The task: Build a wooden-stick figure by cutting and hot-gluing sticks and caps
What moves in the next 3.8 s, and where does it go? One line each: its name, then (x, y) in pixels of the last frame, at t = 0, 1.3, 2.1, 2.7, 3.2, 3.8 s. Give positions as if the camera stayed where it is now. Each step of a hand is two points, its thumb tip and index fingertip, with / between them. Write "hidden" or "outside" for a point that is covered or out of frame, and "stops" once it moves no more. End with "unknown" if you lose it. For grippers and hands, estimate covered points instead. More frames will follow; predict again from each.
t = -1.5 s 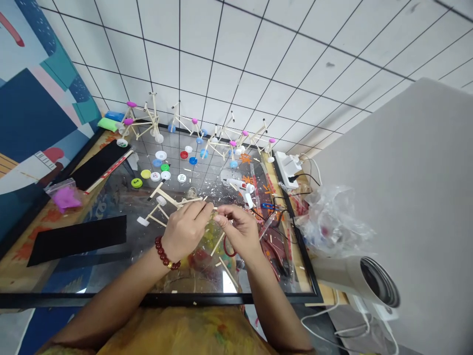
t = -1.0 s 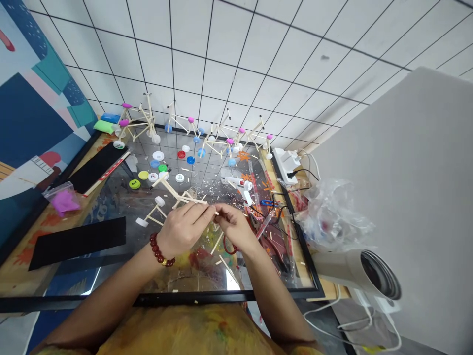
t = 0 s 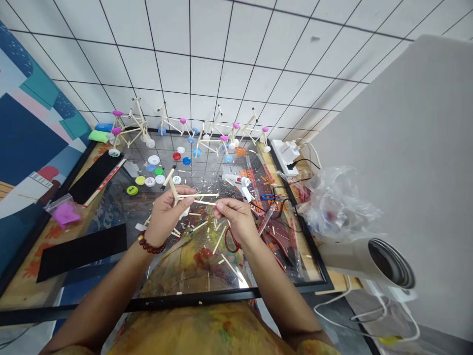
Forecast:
wooden-stick figure frame with white cap: (183, 197) (157, 196) (167, 202) (162, 199) (174, 184) (183, 185)
left hand: (193, 198)/(192, 192) (164, 195)/(162, 192) (176, 203)/(172, 200) (170, 199)/(170, 197) (180, 185)/(178, 185) (189, 186)/(189, 186)
right hand: (217, 205)/(214, 208) (206, 202)/(197, 198) (196, 206)/(191, 202) (204, 216)/(199, 211) (208, 203)/(199, 197) (211, 215)/(206, 211)

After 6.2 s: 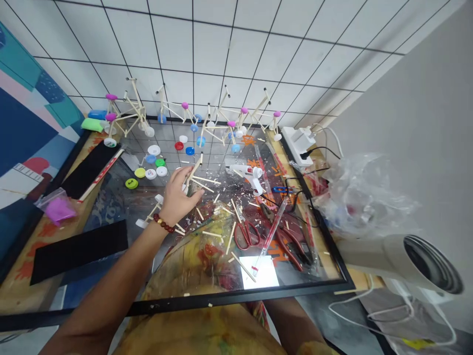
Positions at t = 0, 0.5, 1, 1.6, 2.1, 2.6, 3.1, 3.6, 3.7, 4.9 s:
wooden-stick figure frame with white cap: (194, 178) (201, 187) (204, 191) (195, 179) (180, 173) (174, 170) (174, 169) (191, 182) stops
left hand: (200, 189)/(194, 168) (203, 194)/(197, 167) (201, 196)/(200, 171) (198, 183)/(194, 173) (188, 173)/(183, 165) (182, 170)/(177, 162) (180, 169)/(175, 162) (195, 185)/(192, 177) (196, 186)/(193, 180) (199, 187)/(194, 184)

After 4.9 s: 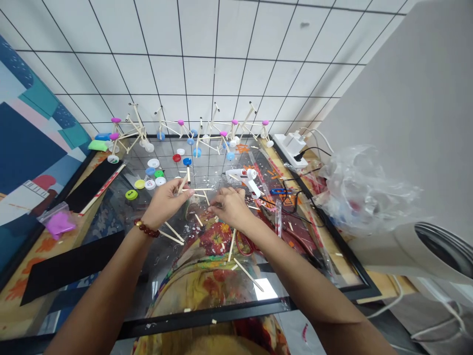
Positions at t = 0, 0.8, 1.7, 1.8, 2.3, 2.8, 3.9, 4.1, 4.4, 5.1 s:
wooden-stick figure frame with white cap: (189, 189) (190, 190) (175, 178) (176, 178) (171, 179) (186, 186) (187, 189) (187, 186) (187, 185) (176, 185)
white hot glue gun: (245, 177) (245, 177) (245, 177) (245, 177) (245, 177) (245, 177) (241, 177) (246, 169) (233, 184) (237, 185)
left hand: (195, 191)/(191, 190) (197, 191)/(192, 190) (180, 178)/(179, 176) (181, 179)/(181, 177) (176, 178)/(176, 177) (188, 187)/(188, 185) (191, 188)/(190, 185) (187, 185)/(186, 181) (185, 186)/(185, 178) (180, 183)/(178, 180)
right hand: (209, 208)/(211, 208) (216, 202)/(215, 204) (201, 227)/(192, 216) (200, 226)/(192, 219) (203, 201)/(202, 194) (243, 193)/(241, 193) (237, 184)/(239, 179) (240, 177)/(238, 171) (231, 192)/(228, 188) (235, 193)/(230, 194)

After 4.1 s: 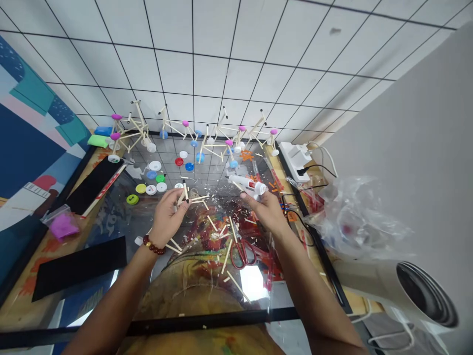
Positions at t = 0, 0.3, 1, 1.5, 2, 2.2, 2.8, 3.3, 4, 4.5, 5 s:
wooden-stick figure frame with white cap: (188, 200) (188, 199) (177, 199) (176, 199) (174, 197) (174, 198) (176, 200) (189, 204) stops
white hot glue gun: (248, 186) (234, 201) (237, 205) (240, 205) (241, 205) (241, 205) (241, 204) (234, 206) stops
left hand: (188, 200)/(187, 193) (186, 201)/(187, 190) (181, 199)/(180, 192) (179, 199)/(178, 192) (177, 197)/(178, 191) (177, 198)/(178, 192) (180, 201)/(179, 192) (187, 205)/(188, 194) stops
right hand: (241, 195)/(240, 185) (231, 209)/(228, 202) (235, 213)/(229, 210) (236, 213)/(234, 212) (236, 213)/(233, 209) (237, 213)/(234, 214) (237, 211)/(235, 211) (231, 213)/(228, 211) stops

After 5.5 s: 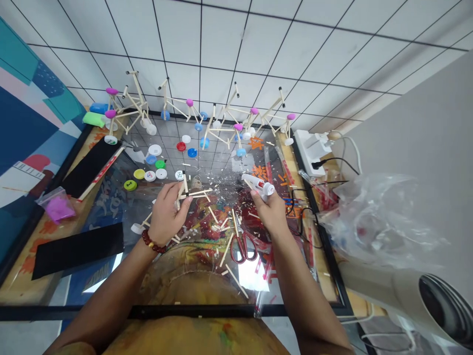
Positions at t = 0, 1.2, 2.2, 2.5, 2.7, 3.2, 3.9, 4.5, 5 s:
wooden-stick figure frame with white cap: (188, 194) (190, 197) (190, 197) (190, 198) (190, 197) (191, 197) (190, 197) (189, 197) (181, 202)
left hand: (189, 198)/(187, 183) (188, 199)/(190, 184) (187, 200)/(190, 187) (187, 201)/(190, 187) (187, 201)/(190, 186) (190, 201)/(189, 183) (190, 199)/(190, 189) (191, 198)/(189, 188) (186, 203)/(186, 193)
right hand: (252, 192)/(254, 183) (217, 209)/(207, 201) (208, 200)/(211, 204) (209, 199)/(212, 205) (208, 200)/(211, 205) (210, 200)/(214, 202) (224, 207)/(225, 209) (228, 215)/(227, 216) (217, 203)/(214, 209)

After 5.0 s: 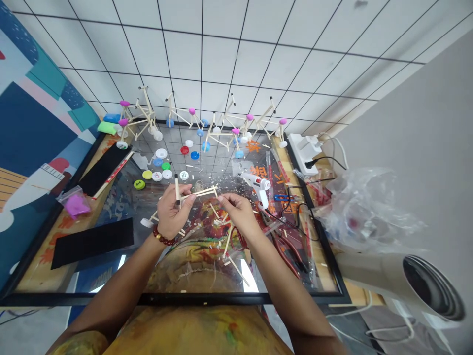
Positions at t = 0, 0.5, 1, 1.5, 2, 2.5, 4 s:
short wooden stick piece: (215, 191) (211, 192) (206, 193) stops
right hand: (219, 197)/(217, 203) (221, 197)/(217, 199) (221, 203)/(218, 200) (222, 203)/(219, 201) (222, 203)/(215, 202) (214, 202)/(208, 199) (259, 196)/(264, 194)

